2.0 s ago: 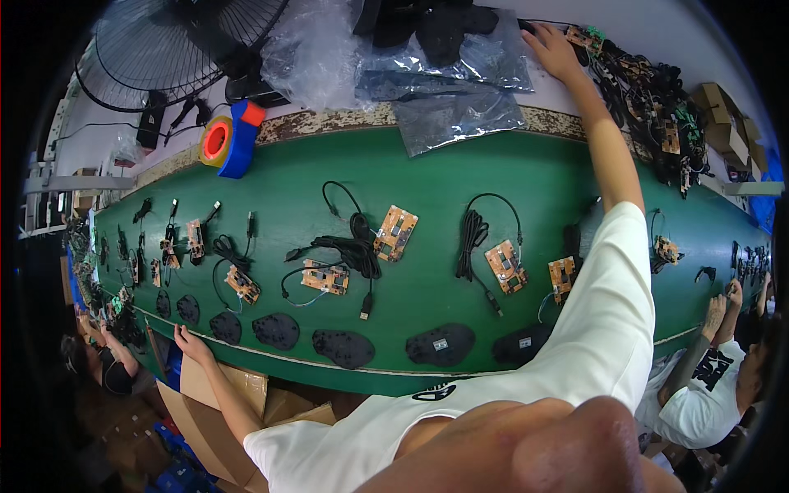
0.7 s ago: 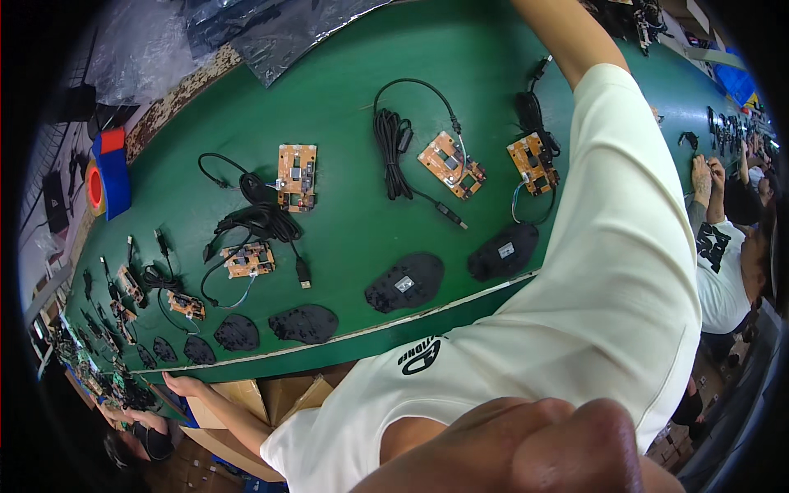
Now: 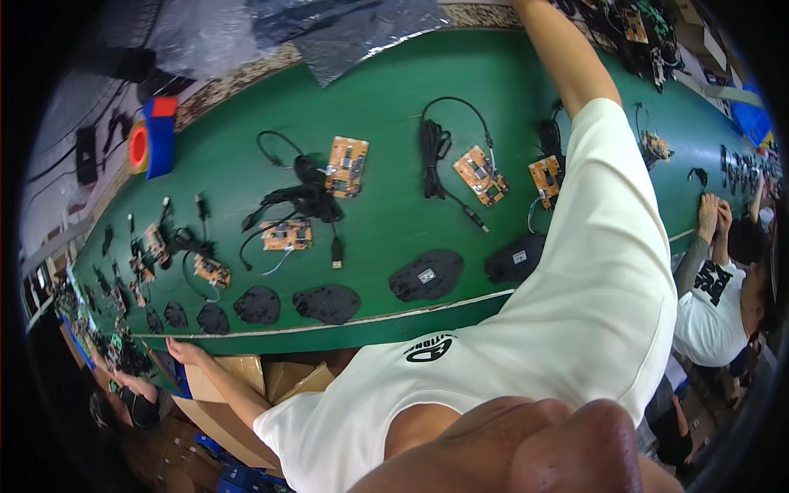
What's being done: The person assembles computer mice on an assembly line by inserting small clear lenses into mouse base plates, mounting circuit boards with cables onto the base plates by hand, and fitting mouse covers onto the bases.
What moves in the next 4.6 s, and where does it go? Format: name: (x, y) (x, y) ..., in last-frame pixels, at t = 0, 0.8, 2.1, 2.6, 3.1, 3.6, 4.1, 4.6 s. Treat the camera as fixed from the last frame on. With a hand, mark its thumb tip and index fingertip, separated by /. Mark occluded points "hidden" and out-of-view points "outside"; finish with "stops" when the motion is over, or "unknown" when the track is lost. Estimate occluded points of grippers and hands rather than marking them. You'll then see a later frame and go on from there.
handful of small clear lenses: hidden hidden hidden (374, 323) (362, 326) (314, 327) stops
left hand: (167, 340)/(166, 336) (287, 262)/(325, 205) (482, 310)/(483, 327) (347, 307)/(358, 305) (342, 317)/(349, 301) (308, 321)/(305, 308) (302, 320)/(299, 304) (306, 321)/(308, 303)
right hand: outside (441, 70)/(441, 89) (510, 283)/(483, 257) (390, 321)/(382, 314) (374, 322)/(364, 314) (349, 290)/(339, 282) (358, 275)/(346, 269) (320, 326)/(307, 320)

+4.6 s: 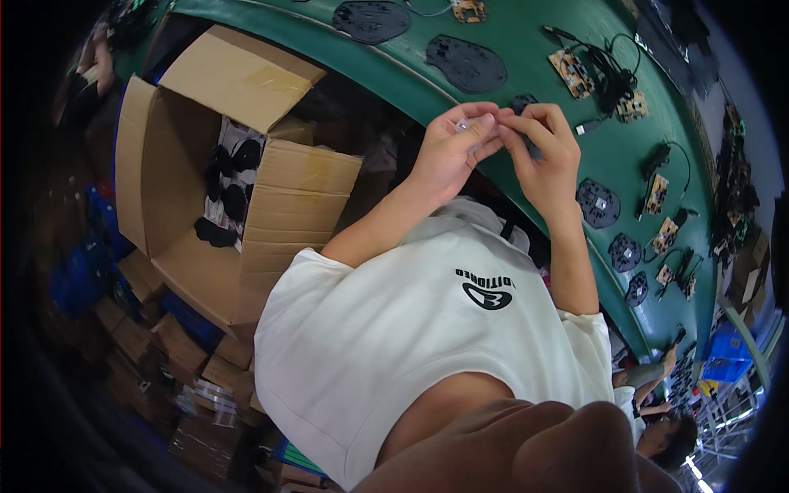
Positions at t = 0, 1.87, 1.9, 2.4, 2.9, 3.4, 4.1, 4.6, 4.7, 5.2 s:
handful of small clear lenses: (467, 129) (415, 101) (413, 98) (397, 85) (386, 89) (373, 81) (359, 78) (338, 69) (339, 66) (341, 57)
small clear lens: hidden hidden hidden (391, 24) (384, 21) (408, 35) stops
left hand: (486, 116)/(496, 108) (397, 82)/(421, 68) (396, 80)/(419, 66) (373, 56)/(399, 40) (364, 59)/(388, 43) (345, 53)/(367, 33) (342, 48)/(364, 27) (315, 46)/(333, 25) (316, 43)/(335, 21) (323, 41)/(341, 19)
right hand: (501, 133)/(507, 116) (419, 96)/(412, 79) (417, 95)/(409, 77) (393, 23)/(396, 17) (395, 24)/(395, 16) (378, 56)/(370, 40) outside outside outside (341, 45)/(335, 39)

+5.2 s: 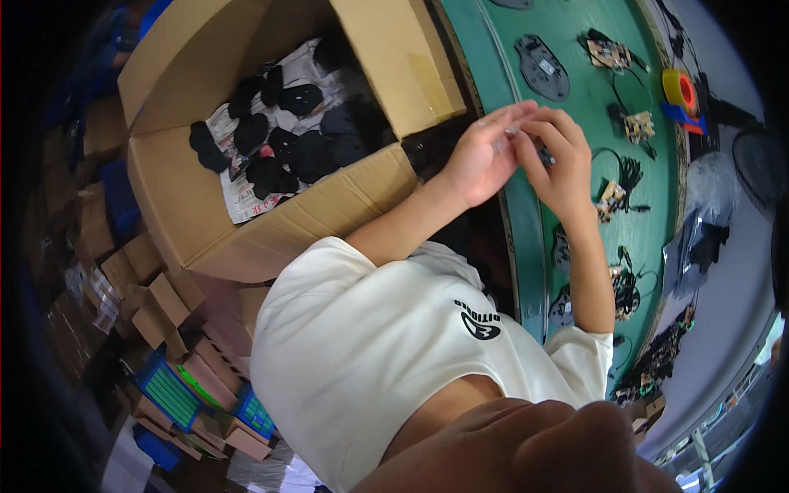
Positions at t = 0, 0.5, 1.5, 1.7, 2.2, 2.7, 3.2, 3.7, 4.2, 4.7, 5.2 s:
left hand: (507, 112)/(532, 108) (510, 107)/(537, 95) (513, 91)/(541, 93) (506, 83)/(535, 99) (558, 314)/(556, 299) (554, 345)/(575, 338) (538, 269)/(549, 263) (533, 268)/(543, 266) (528, 263)/(537, 264) (539, 268)/(545, 268) (629, 245)/(638, 220)
right hand: (521, 139)/(524, 130) (516, 128)/(520, 131) (517, 1)/outside (554, 52)/(561, 54) (568, 288)/(564, 266) (617, 336)/(596, 347) (680, 276)/(672, 282) (695, 215)/(704, 234) (700, 217)/(701, 223) (699, 261)/(700, 261) (616, 258)/(637, 230)

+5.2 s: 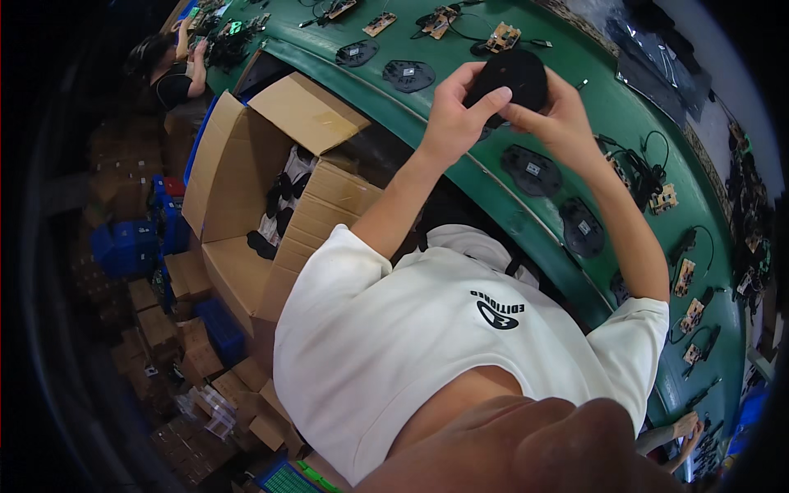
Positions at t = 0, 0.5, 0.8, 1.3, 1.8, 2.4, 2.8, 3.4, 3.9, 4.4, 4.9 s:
black mouse base plate: (509, 84) (312, 54) (312, 50) stops
orange circuit board with black cable: (663, 198) (663, 198) (663, 198) (661, 210) (661, 207) (662, 203) (615, 225) (613, 221) (613, 213) (609, 201) (612, 197)
left hand: (502, 90)/(497, 70) (312, 52)/(312, 48) (312, 43)/(317, 35) (348, 36)/(359, 24) (627, 203)/(642, 195) (640, 194)/(660, 187) (577, 189)/(585, 184) (565, 198)/(572, 199) (557, 199)/(573, 201) (576, 197)/(583, 190) (574, 202)/(591, 202)
right hand: (504, 109)/(507, 77) (637, 205)/(642, 183) (652, 250)/(658, 238) (655, 214)/(663, 187) (676, 188)/(683, 185) (636, 202)/(648, 191) (600, 215)/(612, 207) (604, 207)/(613, 207) (608, 198)/(617, 194) (604, 197)/(613, 194) (605, 197)/(620, 187)

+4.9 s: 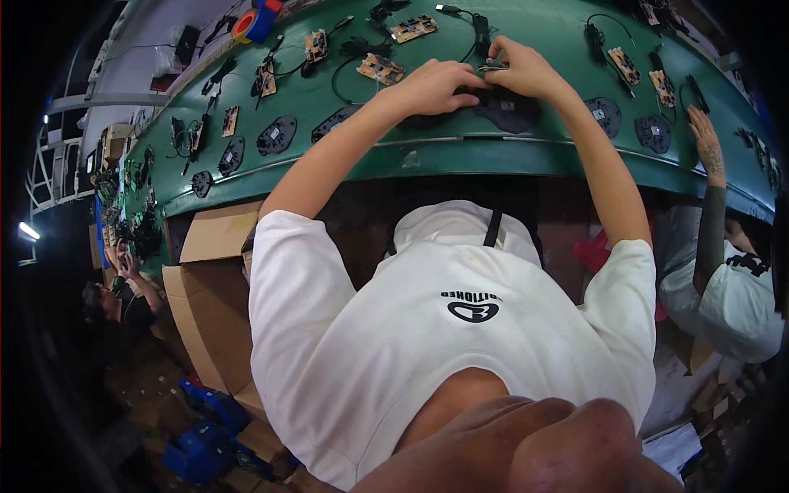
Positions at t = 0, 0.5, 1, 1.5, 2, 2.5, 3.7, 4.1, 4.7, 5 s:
orange circuit board with black cable: (494, 67) (507, 97) (496, 109) stops
left hand: (474, 102)/(486, 89) (477, 105)/(483, 92) (475, 112)/(485, 97) (489, 125)/(490, 101) (489, 124)/(488, 103) (493, 125)/(493, 103) (494, 125)/(491, 106) (490, 125)/(492, 103) (488, 129)/(490, 100) (491, 128)/(491, 85)
right hand: (492, 74)/(496, 56) (512, 106)/(504, 89) (512, 125)/(503, 104) (519, 124)/(511, 105) (524, 123)/(519, 103) (523, 120)/(519, 102) (521, 114)/(522, 104) (525, 122)/(519, 103) (523, 119)/(521, 103) (519, 117)/(523, 105)

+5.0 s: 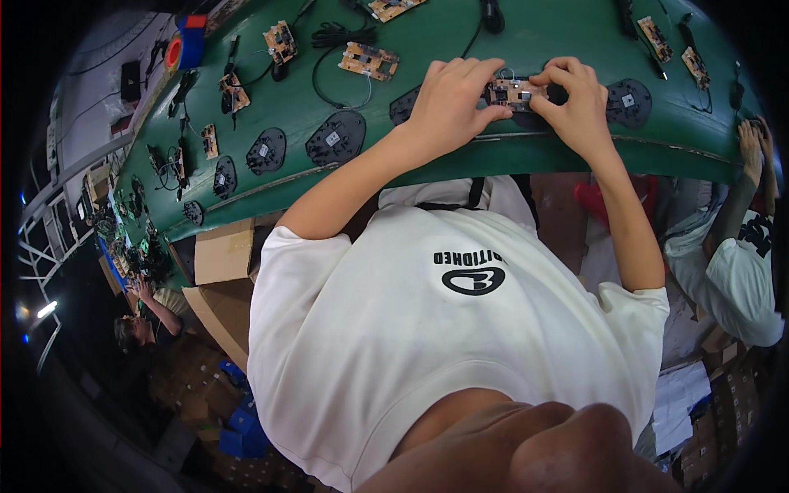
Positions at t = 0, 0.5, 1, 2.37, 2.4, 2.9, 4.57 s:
orange circuit board with black cable: (514, 94) (521, 98) (527, 105) (536, 108) (537, 109) (546, 112) (594, 93)
left hand: (506, 115)/(503, 65) (506, 116)/(502, 80) (497, 108)/(502, 82) (509, 111)/(509, 86) (510, 112)/(510, 86) (517, 119)/(517, 87) (383, 35)/(382, 7)
right hand: (536, 97)/(539, 81) (541, 98)/(541, 80) (549, 110)/(537, 84) (558, 106)/(554, 83) (560, 107)/(555, 84) (559, 109)/(559, 89) unknown

